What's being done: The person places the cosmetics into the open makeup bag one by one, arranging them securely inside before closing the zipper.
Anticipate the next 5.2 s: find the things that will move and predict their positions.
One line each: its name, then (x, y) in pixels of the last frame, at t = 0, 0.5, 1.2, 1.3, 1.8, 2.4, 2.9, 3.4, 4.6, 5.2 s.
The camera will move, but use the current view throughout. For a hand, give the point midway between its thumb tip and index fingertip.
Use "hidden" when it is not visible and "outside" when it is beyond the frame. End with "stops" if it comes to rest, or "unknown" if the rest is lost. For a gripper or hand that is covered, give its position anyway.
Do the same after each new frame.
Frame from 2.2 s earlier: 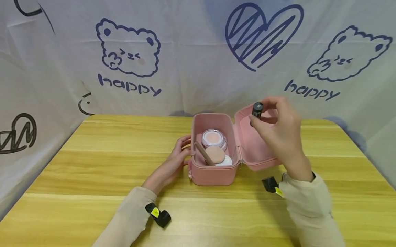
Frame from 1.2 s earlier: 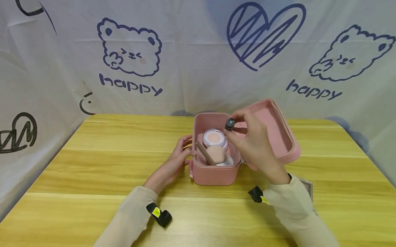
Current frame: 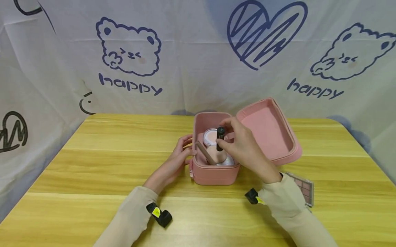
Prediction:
eyeshadow palette: (300, 189) (300, 189) (300, 189) (300, 189) (300, 189) (300, 189) (300, 189) (300, 189) (295, 185) (296, 173)
right hand: (217, 133) (216, 130) (220, 125) (224, 123) (264, 116) (290, 125) (290, 136) (288, 153) (285, 174) (282, 166)

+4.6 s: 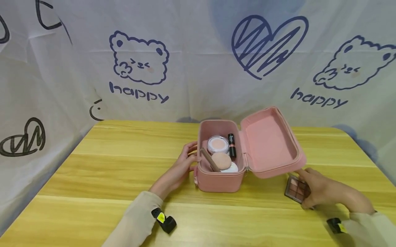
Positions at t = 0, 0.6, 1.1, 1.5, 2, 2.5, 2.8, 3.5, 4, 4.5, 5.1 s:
eyeshadow palette: (298, 191) (298, 178) (306, 168) (311, 160) (312, 144) (313, 135) (317, 134) (314, 130) (297, 129) (271, 127) (246, 130)
right hand: (289, 182) (286, 173) (290, 167) (295, 155) (298, 141) (302, 133) (306, 131) (304, 127) (288, 126) (264, 126) (242, 129)

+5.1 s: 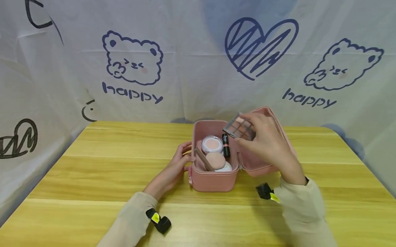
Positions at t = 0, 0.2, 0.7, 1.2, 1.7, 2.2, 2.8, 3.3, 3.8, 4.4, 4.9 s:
eyeshadow palette: (239, 129) (234, 130) (224, 136) (216, 138) (213, 165) stops
right hand: (236, 128) (232, 130) (222, 134) (214, 137) (211, 135) (217, 129) (222, 125) (243, 120) (268, 113) (274, 119) (273, 129)

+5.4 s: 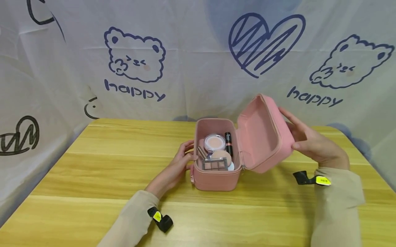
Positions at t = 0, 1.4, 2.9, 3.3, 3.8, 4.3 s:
pink makeup case: (217, 156) (219, 149) (218, 149) (218, 149) (215, 148) (213, 145)
left hand: (195, 148) (195, 147) (195, 147) (194, 150) (194, 148) (188, 141)
right hand: (275, 124) (224, 137) (218, 147) (235, 150) (230, 153) (218, 150)

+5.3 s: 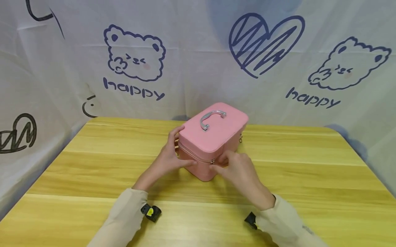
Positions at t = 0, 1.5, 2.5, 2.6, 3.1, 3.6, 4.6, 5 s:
left hand: (189, 143) (191, 143) (184, 139) (184, 140) (189, 137) (201, 145) (205, 149) (206, 149)
right hand: (213, 163) (207, 168) (213, 167) (216, 167) (233, 165) (244, 160) (236, 168) (222, 172)

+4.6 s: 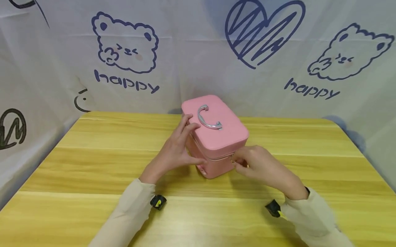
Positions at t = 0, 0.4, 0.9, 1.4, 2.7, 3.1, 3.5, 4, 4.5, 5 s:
left hand: (201, 143) (202, 143) (201, 143) (202, 142) (188, 131) (188, 132) (186, 133) (186, 126) (186, 130) (185, 130)
right hand: (233, 162) (219, 167) (214, 168) (203, 165) (241, 157) (251, 149) (252, 148) (251, 150) (252, 152) (247, 152)

